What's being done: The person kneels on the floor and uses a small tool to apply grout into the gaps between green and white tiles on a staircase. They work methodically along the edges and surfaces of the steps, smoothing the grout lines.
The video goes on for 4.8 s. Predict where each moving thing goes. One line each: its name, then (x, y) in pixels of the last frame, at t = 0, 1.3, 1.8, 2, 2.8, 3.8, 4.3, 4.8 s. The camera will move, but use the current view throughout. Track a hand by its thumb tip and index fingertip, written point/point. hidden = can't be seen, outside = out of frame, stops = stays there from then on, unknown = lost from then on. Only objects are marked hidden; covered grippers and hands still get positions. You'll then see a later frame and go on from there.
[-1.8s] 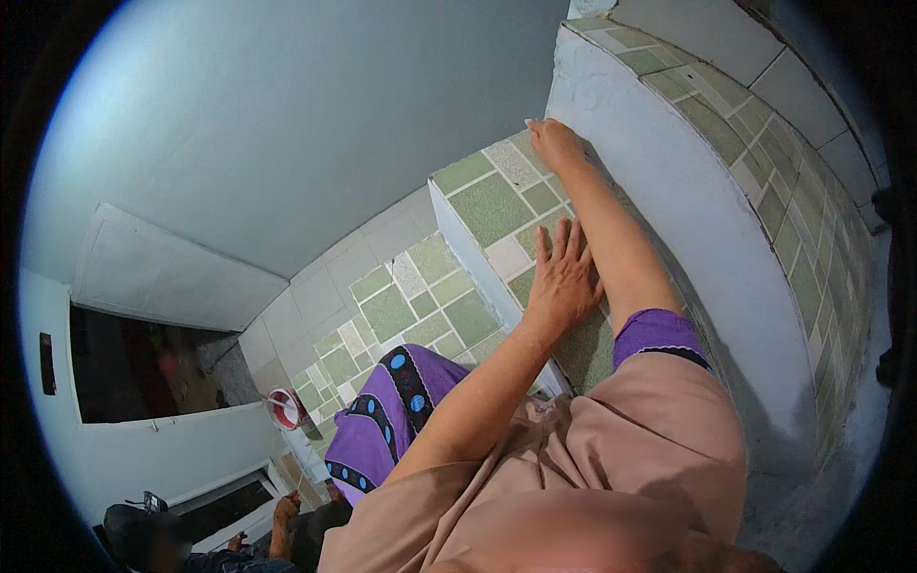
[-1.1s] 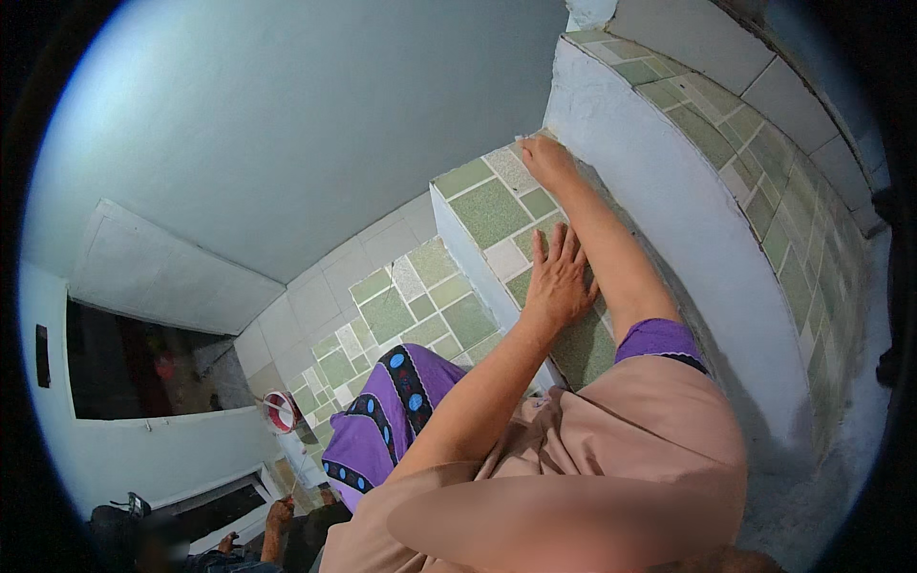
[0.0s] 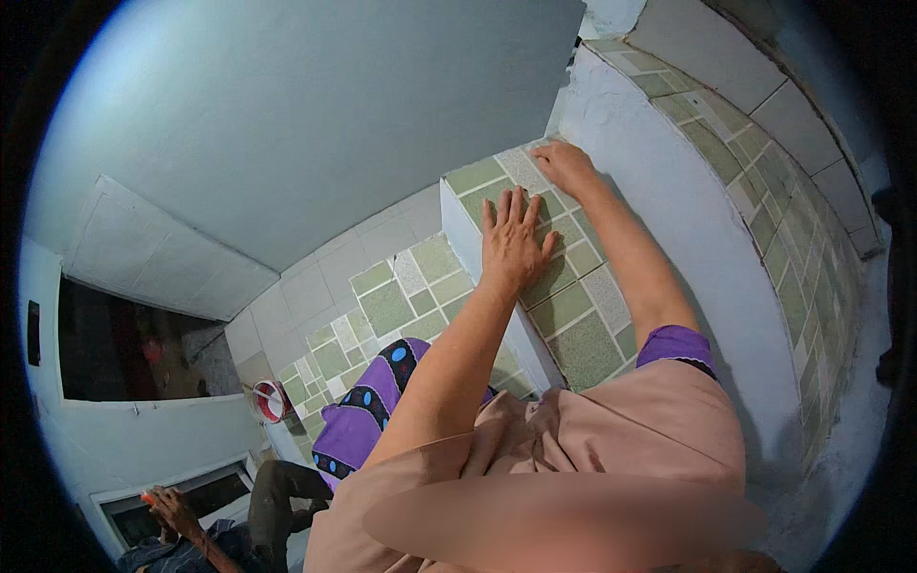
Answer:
small flat metal scraper blade: (534, 152) (551, 146) (585, 181) (566, 152) (561, 140) (580, 175) (566, 164) (563, 135)
right hand: (541, 161)/(535, 154) (556, 154)/(554, 152) (588, 191)/(584, 185) (570, 164)/(566, 157) (567, 150)/(566, 150) (582, 182)/(579, 177) (573, 172)/(566, 167) (566, 140)/(564, 132)

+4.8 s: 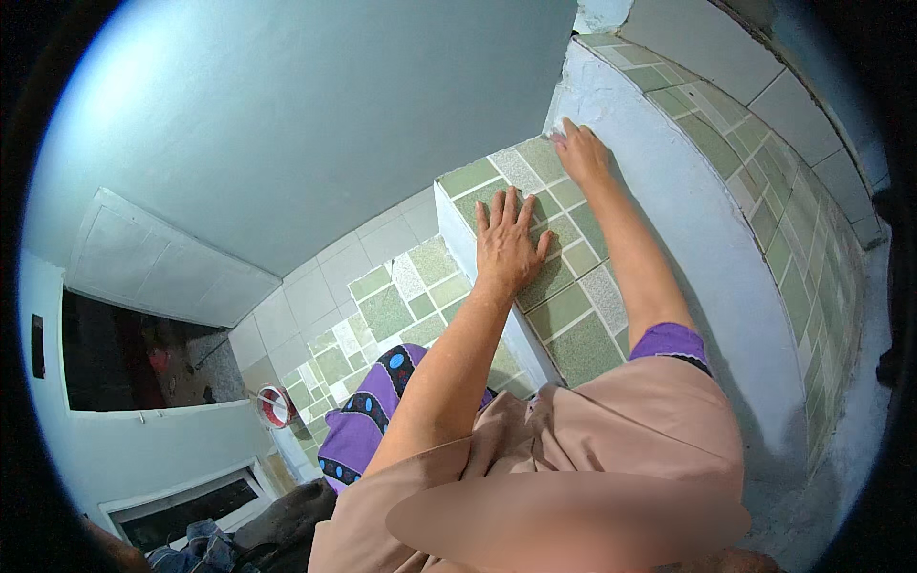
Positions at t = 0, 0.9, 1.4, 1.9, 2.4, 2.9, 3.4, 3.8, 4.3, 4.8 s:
small flat metal scraper blade: (557, 132) (552, 136) (551, 135) (552, 136) (550, 136) (553, 140) (592, 196) (590, 205) (572, 179) (561, 166)
right hand: (561, 137)/(559, 129) (565, 146)/(553, 135) (561, 146)/(560, 144) (563, 145)/(557, 141) (561, 147)/(558, 144) (560, 150)/(560, 152) (609, 217)/(592, 195) (606, 223)/(590, 203) (583, 198)/(577, 180) (570, 180)/(564, 163)

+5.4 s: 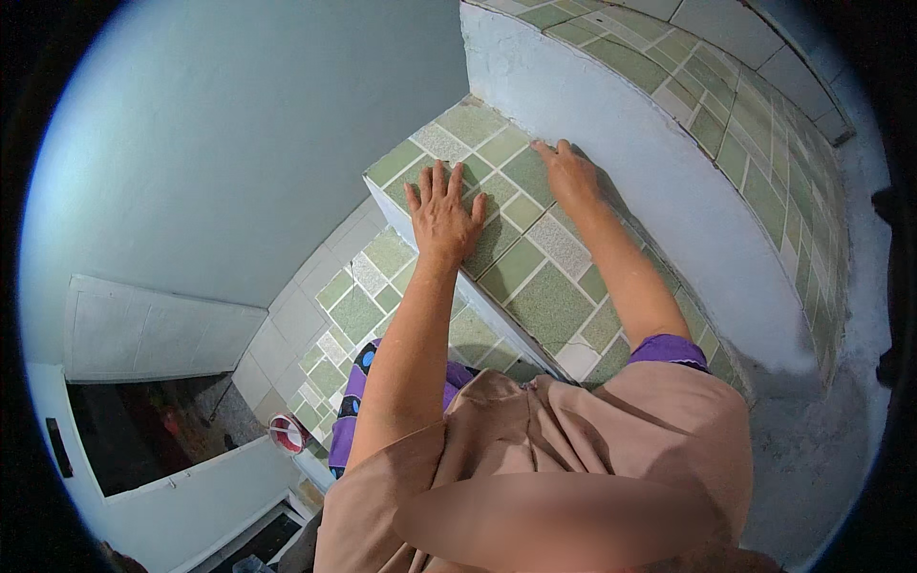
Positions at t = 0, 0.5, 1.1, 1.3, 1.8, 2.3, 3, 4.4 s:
small flat metal scraper blade: (537, 145) (546, 149) (537, 143) (538, 152) (610, 341) (616, 345) (613, 337) (608, 326)
left hand: (481, 197)/(456, 166) (480, 197)/(455, 166) (480, 196)/(456, 165) (480, 197)/(455, 167) (478, 197)/(455, 166) (495, 208)/(481, 173) (485, 205)/(476, 172) (524, 249)/(507, 213)
right hand: (560, 164)/(536, 142) (569, 165)/(546, 147) (555, 158)/(539, 141) (559, 176)/(545, 154) (625, 357)/(620, 331) (623, 370)/(627, 338) (618, 356)/(625, 332) (614, 348)/(623, 323)

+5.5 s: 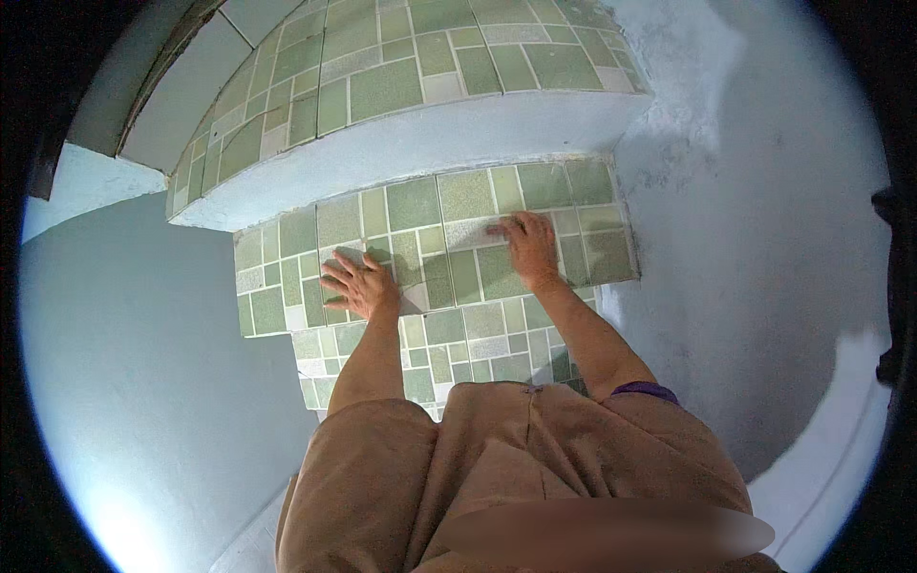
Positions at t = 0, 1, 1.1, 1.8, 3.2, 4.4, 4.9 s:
small flat metal scraper blade: (494, 229) (500, 232) (499, 233) (494, 238) (486, 249) (544, 220) (558, 231)
right hand: (510, 236)/(505, 219) (517, 240)/(511, 220) (517, 241)/(511, 220) (513, 251)/(505, 227) (500, 262)/(495, 239) (548, 239)/(550, 225) (559, 252)/(566, 243)

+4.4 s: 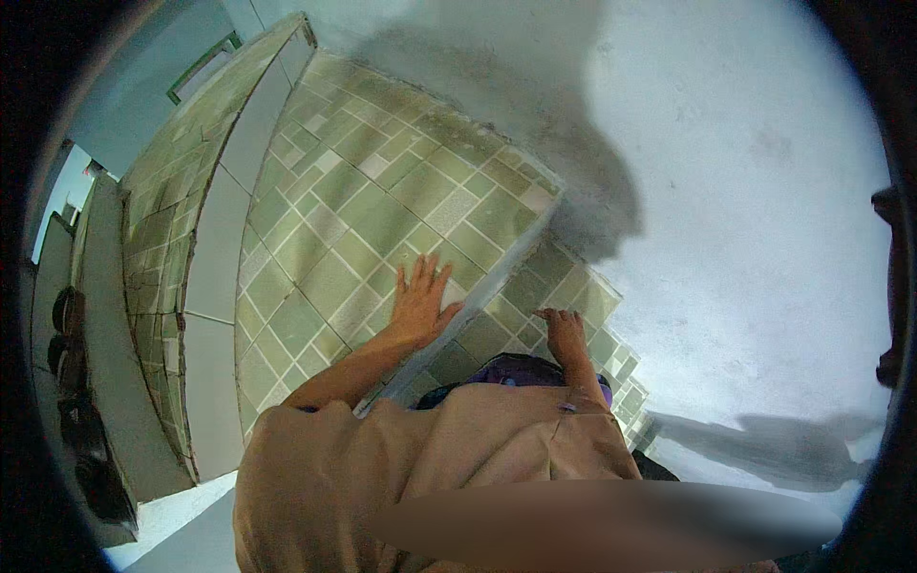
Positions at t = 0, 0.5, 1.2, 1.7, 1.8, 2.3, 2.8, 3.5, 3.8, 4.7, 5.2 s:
small flat metal scraper blade: (539, 314) (551, 312) (497, 221) (494, 220) (498, 224) (494, 213) (500, 192) (444, 181) (431, 164) (410, 147) (408, 142)
left hand: (456, 305)/(446, 264) (499, 200)/(485, 173) (462, 183)/(449, 161) (463, 185)/(449, 163) (463, 185)/(449, 163) (465, 184)/(451, 164) (467, 193)/(463, 187) (436, 190)/(439, 182) (424, 175)/(428, 166) (406, 151)/(409, 145) (402, 151)/(408, 144)
right hand: (551, 324)/(545, 313) (562, 326)/(562, 316) (512, 246)/(501, 223) (503, 239)/(501, 223) (503, 239)/(501, 223) (500, 238)/(501, 220) (507, 221)/(507, 196) (451, 243)/(460, 212) stops

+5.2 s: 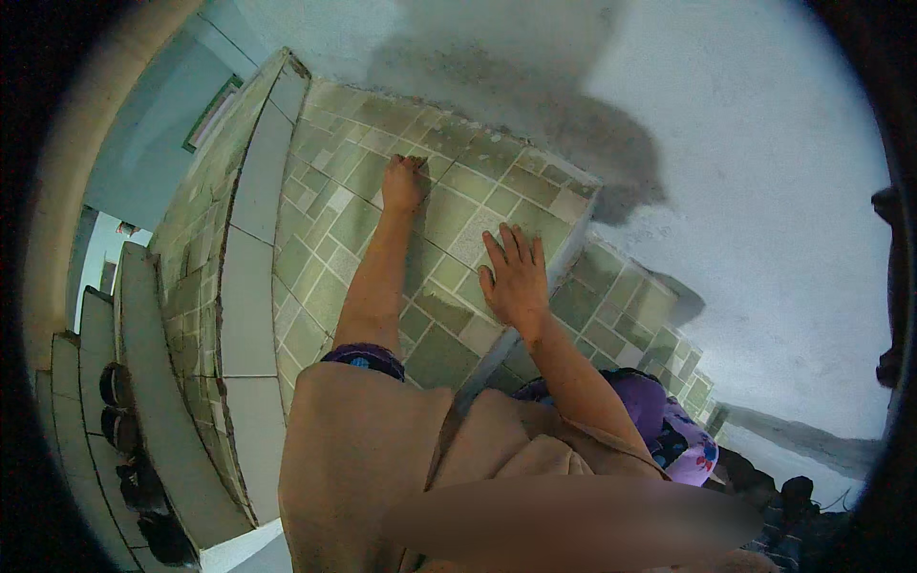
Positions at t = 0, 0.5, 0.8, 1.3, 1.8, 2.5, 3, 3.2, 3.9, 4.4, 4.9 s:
small flat metal scraper blade: (421, 160) (425, 159) (425, 163) (426, 157) (433, 132) (437, 134) (439, 135) (438, 129) (422, 129) (426, 127) (430, 130)
left hand: (418, 172)/(422, 163) (417, 171)/(423, 162) (417, 174)/(423, 165) (421, 166)/(426, 156) (432, 137)/(430, 135) (431, 138)/(434, 135) (429, 139)/(436, 133) (432, 135)/(435, 131) (421, 131)/(419, 131) (424, 128)/(419, 129) (429, 132)/(426, 132)

